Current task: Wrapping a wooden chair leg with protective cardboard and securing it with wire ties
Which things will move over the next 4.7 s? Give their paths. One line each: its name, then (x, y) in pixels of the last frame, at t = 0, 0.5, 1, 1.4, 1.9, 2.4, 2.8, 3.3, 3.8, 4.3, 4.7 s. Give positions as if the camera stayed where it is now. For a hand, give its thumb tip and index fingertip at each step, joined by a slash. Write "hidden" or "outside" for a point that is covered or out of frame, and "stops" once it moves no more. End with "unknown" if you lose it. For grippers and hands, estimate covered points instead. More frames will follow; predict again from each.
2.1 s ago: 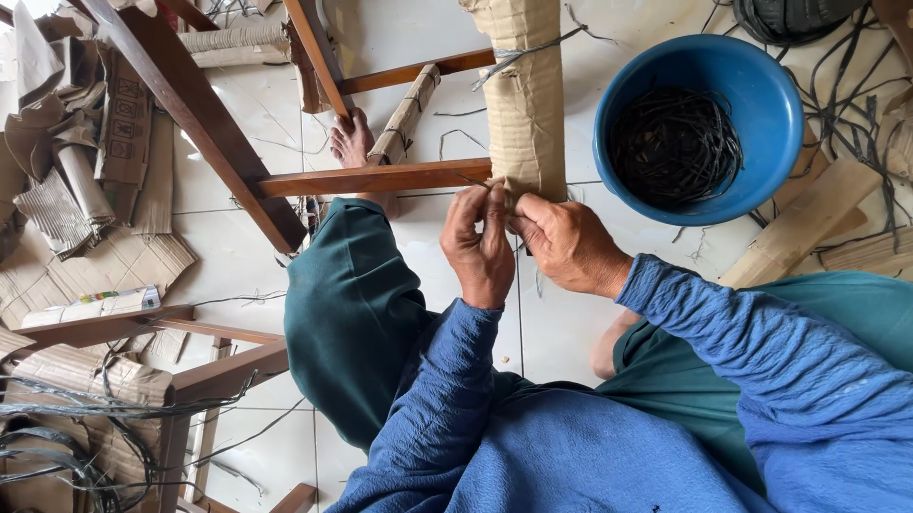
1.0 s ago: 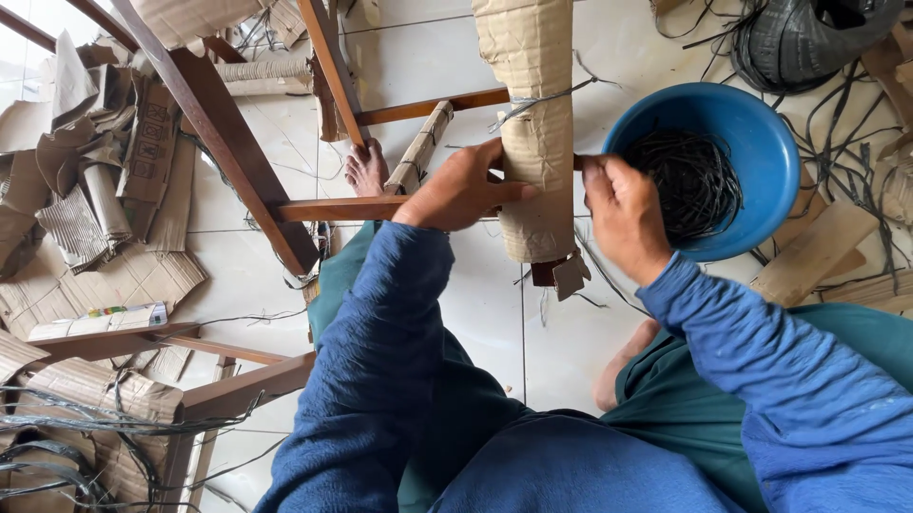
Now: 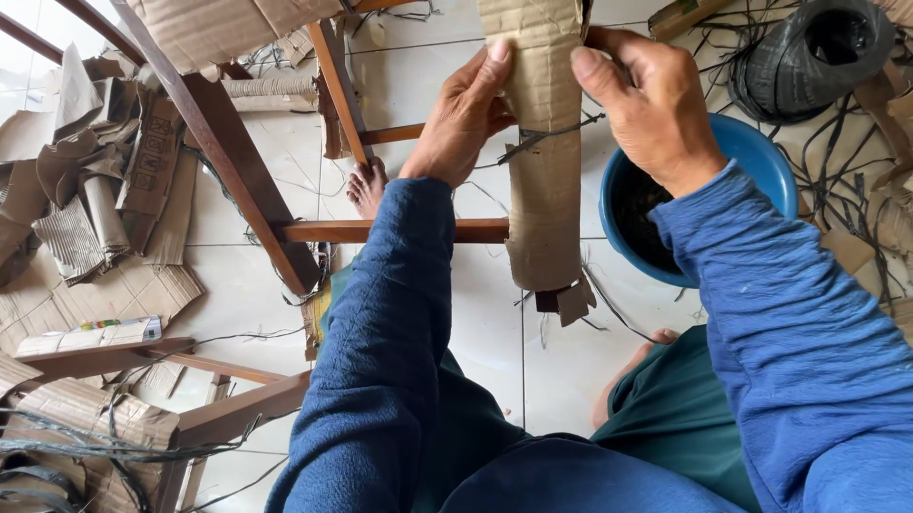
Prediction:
dark plastic tie strip: hidden hidden hidden hidden (587, 73) (553, 50) (572, 55) (582, 59) (582, 47) (592, 67) (579, 59)
tan corrugated cardboard wrap: (544, 145) (532, 136) (527, 137) (548, 149) stops
left hand: (499, 49)/(535, 41) (513, 22)/(541, 1) (497, 52)/(534, 64) (522, 102)/(520, 108) (488, 59)/(488, 92) (533, 47)/(530, 66) (564, 64)/(568, 63) (545, 77)/(581, 43) (570, 76)/(584, 71) (565, 68)/(581, 45) (559, 44)/(556, 55)
right hand: (578, 56)/(586, 59) (563, 33)/(563, 10) (568, 69)/(550, 64) (576, 77)/(577, 70) (594, 48)/(595, 69) (568, 61)/(576, 81) (571, 61)/(576, 80) (577, 73)/(589, 82) (612, 49)/(597, 39) (584, 53)/(577, 32) (580, 70)/(580, 49)

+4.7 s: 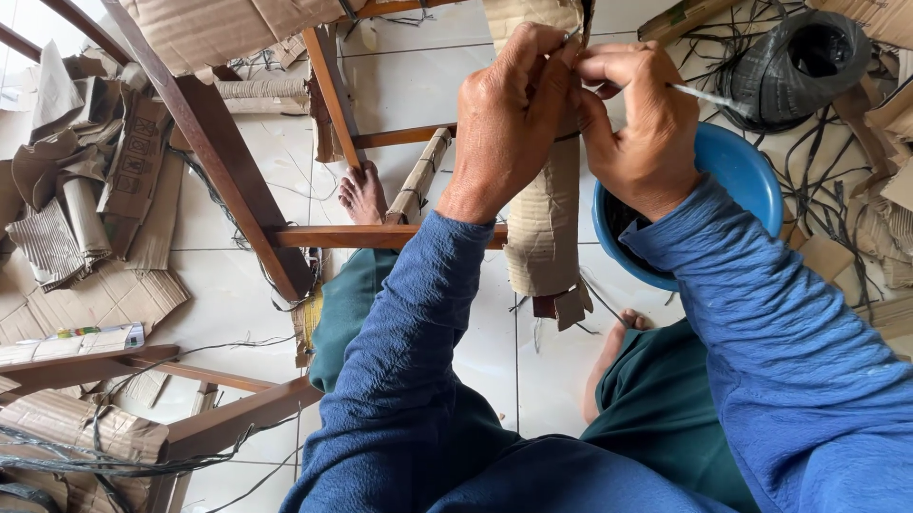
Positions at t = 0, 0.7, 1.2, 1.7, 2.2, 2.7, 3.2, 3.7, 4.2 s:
dark plastic tie strip: (585, 68) (565, 69) (551, 66) (559, 71) (583, 70) (617, 57) (618, 49) (610, 80) (595, 48)
left hand: (566, 53)/(562, 64) (568, 95)/(546, 70) (507, 66)/(497, 97) (498, 42)/(506, 78) (549, 58)/(570, 67) (605, 60)/(598, 52) (603, 53)/(599, 58) (604, 67)/(609, 68) (584, 40)/(580, 38)
right hand: (585, 79)/(586, 58) (576, 67)/(581, 75) (610, 40)/(621, 72) (640, 12)/(633, 50) (647, 13)/(635, 56) (672, 20)/(645, 51) (762, 5)/outside (614, 29)/(617, 50) (582, 68)/(595, 56)

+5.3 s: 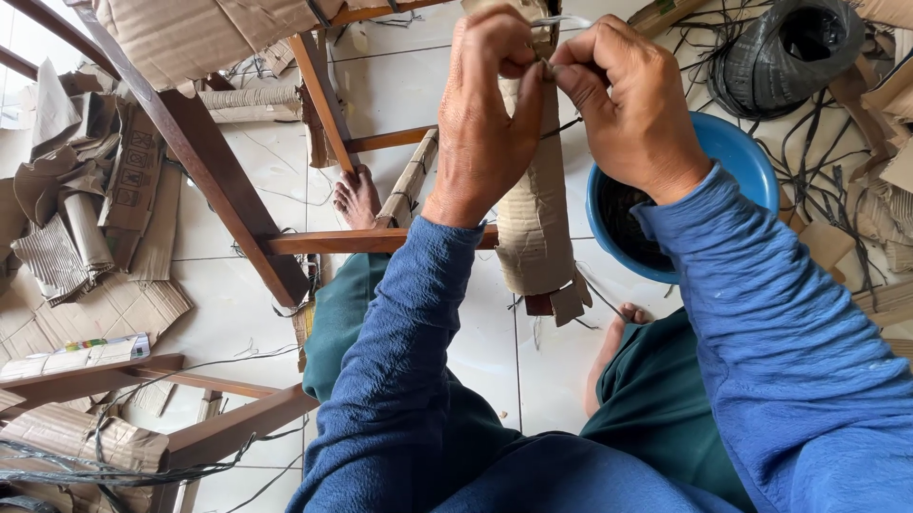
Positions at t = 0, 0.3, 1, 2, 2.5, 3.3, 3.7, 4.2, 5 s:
dark plastic tie strip: (548, 60) (550, 67) (529, 81) (515, 107) stops
tan corrugated cardboard wrap: (542, 164) (542, 164) (542, 164) (524, 185) (522, 184) (522, 200) (521, 199) (517, 207) (516, 239)
left hand: (529, 65)/(536, 46) (535, 82)/(541, 65) (499, 89)/(500, 96) (520, 280)/(484, 246) (498, 265)/(520, 254) (494, 262)/(525, 253) (503, 266)/(532, 274) (516, 301)/(516, 277) (522, 292)/(496, 260)
right hand: (556, 62)/(563, 72) (553, 59)/(556, 74) (584, 51)/(598, 64) (529, 245)/(555, 198) (504, 253)/(536, 226) (574, 255)/(544, 238) (547, 289)/(550, 263) (520, 293)/(545, 288) (523, 312)/(542, 286)

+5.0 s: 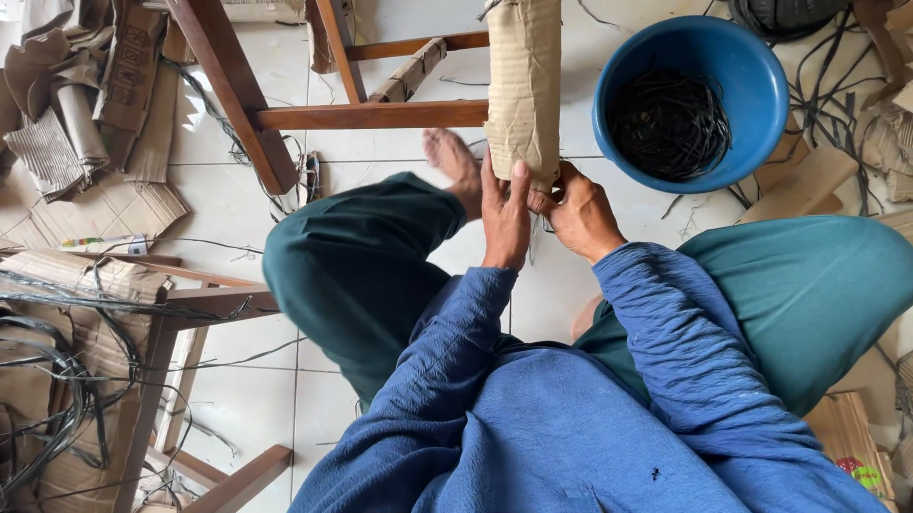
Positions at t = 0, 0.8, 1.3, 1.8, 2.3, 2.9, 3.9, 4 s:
tan corrugated cardboard wrap: (524, 60) (522, 46) (522, 46) (524, 48) (527, 42) (530, 38) (523, 32) (522, 34)
left hand: (523, 163)/(499, 138) (507, 145)/(508, 130) (506, 141)/(509, 127) (516, 142)/(516, 137) (530, 150)/(513, 135) (517, 146)/(523, 137) (511, 155)/(515, 145) (510, 156)/(514, 146)
right hand: (523, 191)/(543, 171) (526, 160)/(546, 131) (527, 162)/(545, 131) (527, 161)/(545, 128) (533, 152)/(551, 117) (534, 156)/(554, 114) (628, 152)/(633, 149) (631, 158)/(632, 157)

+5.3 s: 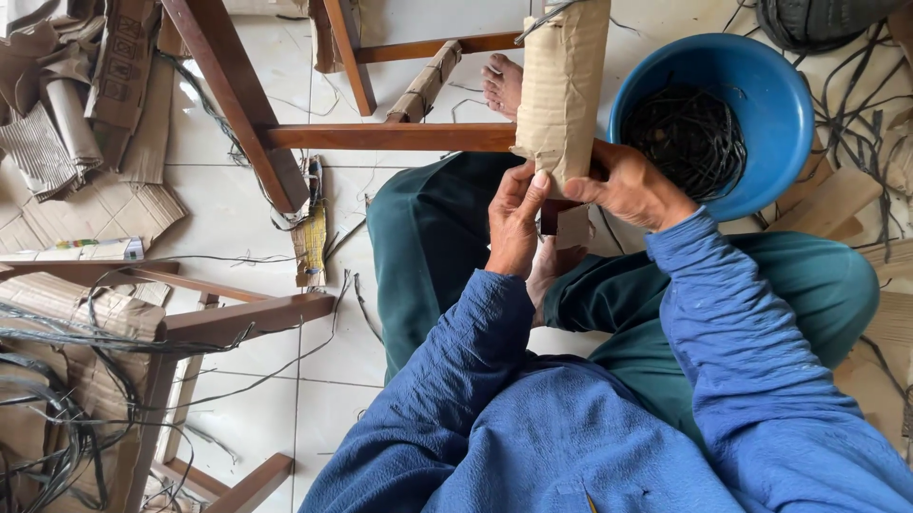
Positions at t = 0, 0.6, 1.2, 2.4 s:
dark plastic tie strip: hidden hidden (478, 191) (583, 145)
tan corrugated cardboard wrap: (565, 64) (568, 45) stops
left hand: (544, 176)/(542, 162) (522, 166)/(526, 160) (512, 179)/(521, 177) (580, 165)/(578, 166)
right hand: (556, 177)/(554, 160) (552, 179)/(561, 166) (556, 178)/(562, 161) (553, 171)/(579, 170)

